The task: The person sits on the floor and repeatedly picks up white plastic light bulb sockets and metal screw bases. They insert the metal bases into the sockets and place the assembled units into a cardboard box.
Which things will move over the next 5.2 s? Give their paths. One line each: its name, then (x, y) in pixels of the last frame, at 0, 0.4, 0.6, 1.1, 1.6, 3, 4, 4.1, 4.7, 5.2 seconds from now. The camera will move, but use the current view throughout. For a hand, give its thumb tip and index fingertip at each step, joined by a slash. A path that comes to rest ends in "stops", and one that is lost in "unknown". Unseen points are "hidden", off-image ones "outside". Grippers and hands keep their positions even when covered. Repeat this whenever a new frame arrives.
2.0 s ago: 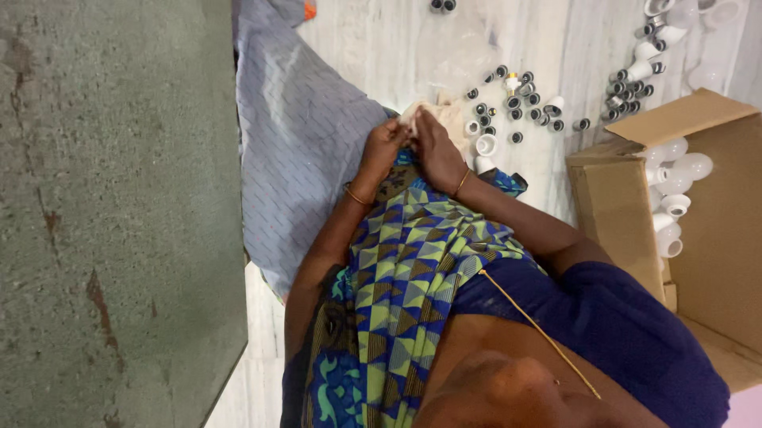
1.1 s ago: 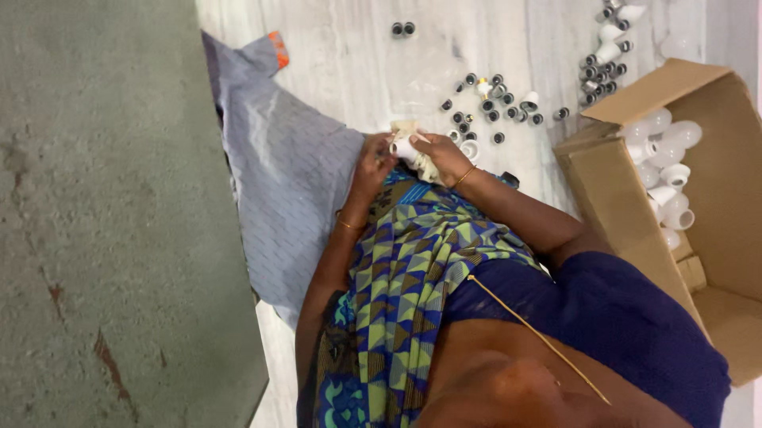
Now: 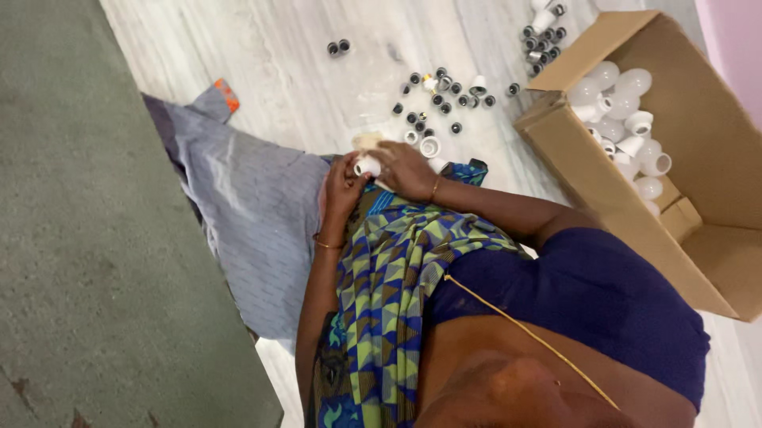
cream floral cloth: (371, 147) (394, 163) (394, 163) (394, 163) (394, 163) (371, 151) (362, 155) (365, 153) (349, 140) (353, 144)
white plastic bulb socket: (367, 166) (434, 114) (585, 58) hidden hidden hidden hidden hidden hidden hidden
white plastic bulb socket: (437, 165) (437, 165) (437, 165) (437, 165) (449, 156) (345, 164) (351, 162) (350, 162) (345, 164) (370, 169)
left hand: (368, 175)/(356, 154) (360, 165)/(355, 154) (361, 168)/(358, 157) (360, 166)/(359, 156) (357, 165)/(357, 156) (357, 167)/(351, 153) (356, 164)/(357, 152) (355, 163)/(356, 152) (360, 166)/(343, 149) (372, 176)/(366, 160)
right hand: (380, 176)/(371, 151) (429, 131)/(439, 103) (566, 72)/(590, 49) (573, 81)/(576, 67) (442, 167)/(456, 149) (366, 187)/(360, 173) (368, 178)/(361, 162) (367, 177)/(358, 159) (373, 167)/(363, 153) (374, 186)/(369, 165)

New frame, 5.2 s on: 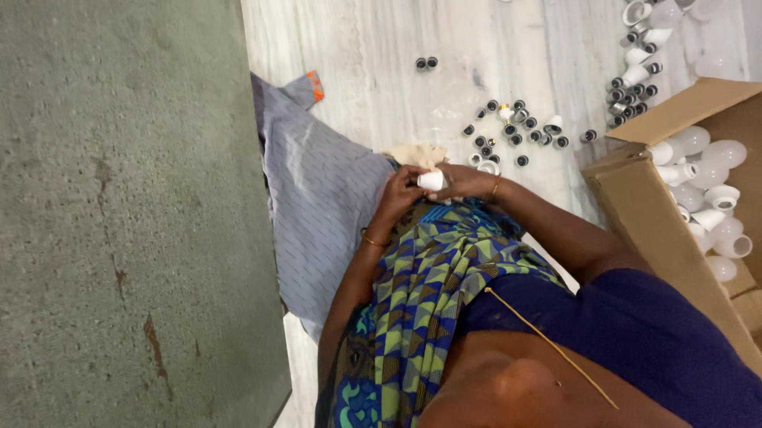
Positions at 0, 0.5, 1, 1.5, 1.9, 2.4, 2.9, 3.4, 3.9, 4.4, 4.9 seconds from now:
cream floral cloth: (417, 157) (420, 158) (424, 159) (424, 159) (428, 164) (439, 161) stops
white plastic bulb socket: (431, 181) (430, 184) (429, 180) (421, 178) (412, 169) (469, 168) (714, 151) hidden hidden hidden hidden
white plastic bulb socket: (475, 159) (475, 159) (475, 159) (475, 159) (475, 159) hidden hidden hidden hidden (500, 155) (419, 167)
left hand: (428, 190)/(425, 175) (424, 189)/(421, 173) (422, 186)/(418, 172) (417, 182)/(416, 171) (410, 176)/(403, 163) (426, 185)/(419, 173) (416, 176)/(414, 168) stops
right hand: (429, 199)/(427, 180) (427, 198)/(432, 173) (427, 194)/(430, 170) (427, 200)/(423, 179) (441, 197)/(440, 177) (470, 176)/(475, 149) (674, 150)/(697, 140) (463, 198)/(461, 190) (477, 168)/(478, 157) (493, 158)/(503, 145) (430, 171)/(434, 153)

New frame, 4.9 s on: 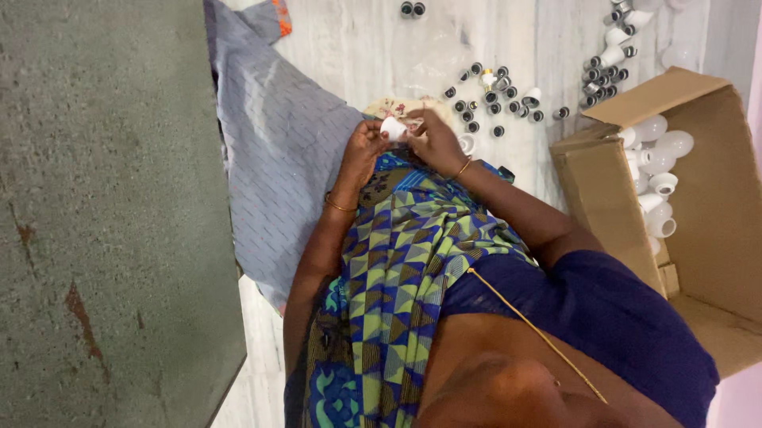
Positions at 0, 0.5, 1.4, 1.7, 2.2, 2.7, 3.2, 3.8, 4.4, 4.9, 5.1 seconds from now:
cream floral cloth: (411, 114) (416, 130) (411, 117) (391, 113) (405, 136) (420, 138) (408, 145) (405, 137) stops
white plastic bulb socket: (394, 130) (396, 130) (394, 122) (392, 122) (388, 123) (384, 123) (398, 127) (369, 121) (452, 132) (649, 169) hidden
left hand: (385, 134)/(384, 126) (384, 134)/(383, 127) (387, 129)/(385, 124) (384, 131)/(384, 129) (392, 132)/(392, 134) (374, 124)/(378, 120) (381, 133)/(379, 115) (361, 126)/(365, 114) (388, 142)/(391, 129) (382, 140)/(386, 133) (380, 138)/(386, 130)
right hand: (407, 136)/(412, 116) (432, 110)/(439, 109) (423, 131)/(416, 116) (394, 145)/(384, 113) (404, 131)/(402, 125) (424, 119)/(413, 121) (405, 124)/(404, 131) (408, 143)/(407, 137) (454, 149)/(457, 119) (648, 162)/(664, 159) (661, 138)/(669, 128)

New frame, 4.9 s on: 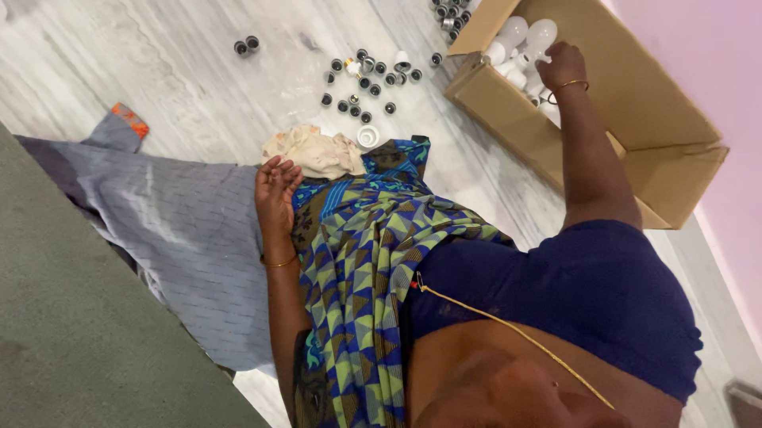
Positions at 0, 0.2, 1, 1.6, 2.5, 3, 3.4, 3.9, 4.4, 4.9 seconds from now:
cream floral cloth: (314, 152) (314, 152) (314, 152) (306, 146) (272, 154) (266, 154) (276, 153) (284, 155) (300, 151) (300, 151)
white plastic bulb socket: (368, 137) (368, 137) (293, 162) (271, 169) (279, 169) (276, 171) (299, 175) (284, 169) (328, 137) (545, 28)
left hand: (277, 171)/(279, 160) (275, 169)/(277, 157) (275, 170)/(274, 153) (275, 174)/(263, 159) (281, 172)/(276, 160) (295, 175)/(279, 163) (298, 182)/(288, 165) (290, 174)/(269, 159) (290, 174)/(282, 163) (286, 171)/(282, 160)
right hand: (538, 54)/(551, 43) (534, 28)/(536, 15) (309, 164)/(303, 153) (305, 121)/(309, 120) (298, 175)/(287, 168) (293, 183)/(275, 163) (302, 190)/(299, 170) (321, 170)/(311, 131) (326, 155)/(319, 127) (521, 17)/(549, 6)

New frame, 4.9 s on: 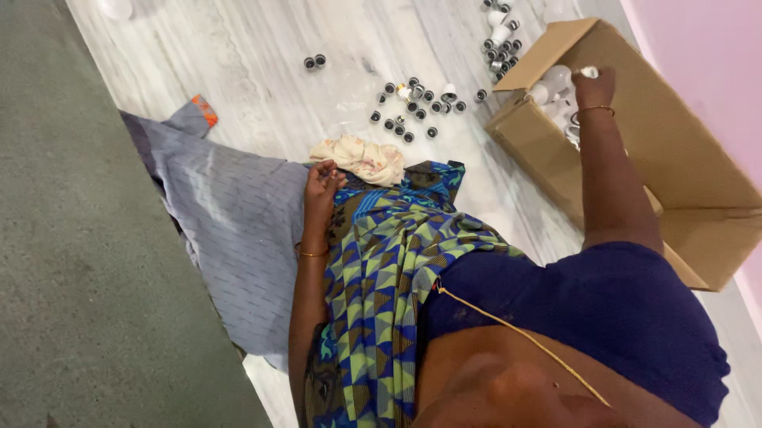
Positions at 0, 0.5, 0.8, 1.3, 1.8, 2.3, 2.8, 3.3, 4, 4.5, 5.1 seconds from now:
cream floral cloth: (360, 159) (360, 159) (360, 159) (360, 159) (360, 159) (360, 159) (360, 159) (357, 154) (353, 150) (347, 152) (340, 151)
white plastic bulb socket: (449, 93) (449, 93) (449, 93) (449, 93) (441, 88) (431, 83) (351, 169) (323, 163) (322, 160) (321, 161) (338, 173)
bunch of metal bulb bases: (406, 109) (406, 109) (406, 109) (405, 98) (406, 87) stops
left hand: (335, 173)/(332, 163) (334, 173)/(330, 164) (333, 174)/(330, 165) (337, 177)/(335, 167) (338, 176)/(336, 166) (343, 176)/(340, 165) (345, 170)/(342, 159) (309, 165)/(315, 154) (311, 162)/(314, 152) (311, 163)/(315, 152) (333, 166)/(332, 162)
right hand: (566, 63)/(593, 56) (480, 62)/(484, 41) (430, 119)/(448, 95) (392, 135)/(383, 114) (442, 84)/(459, 70) (427, 94)/(430, 72) (360, 160)/(351, 139) (383, 156)/(392, 151) (381, 145)/(381, 144) (371, 153)/(367, 152) (351, 189)/(339, 174)

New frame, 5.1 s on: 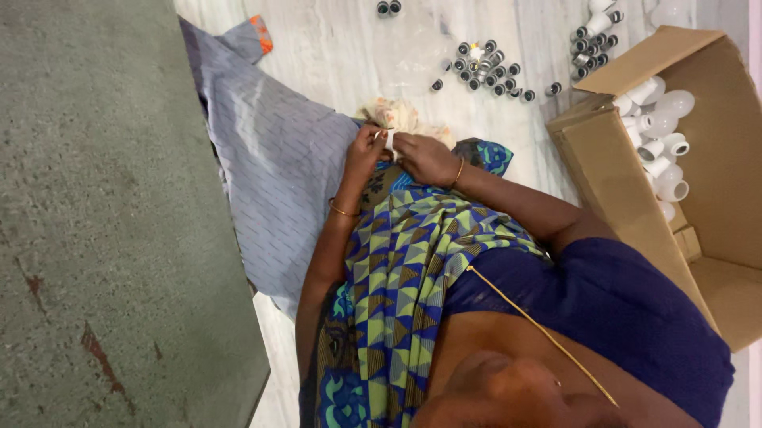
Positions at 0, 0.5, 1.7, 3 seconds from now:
white plastic bulb socket: (388, 141) (372, 124) (392, 141) (385, 135)
right hand: (398, 162)/(390, 143) (412, 137)/(406, 123) (408, 127)/(404, 129) (397, 157)/(400, 120)

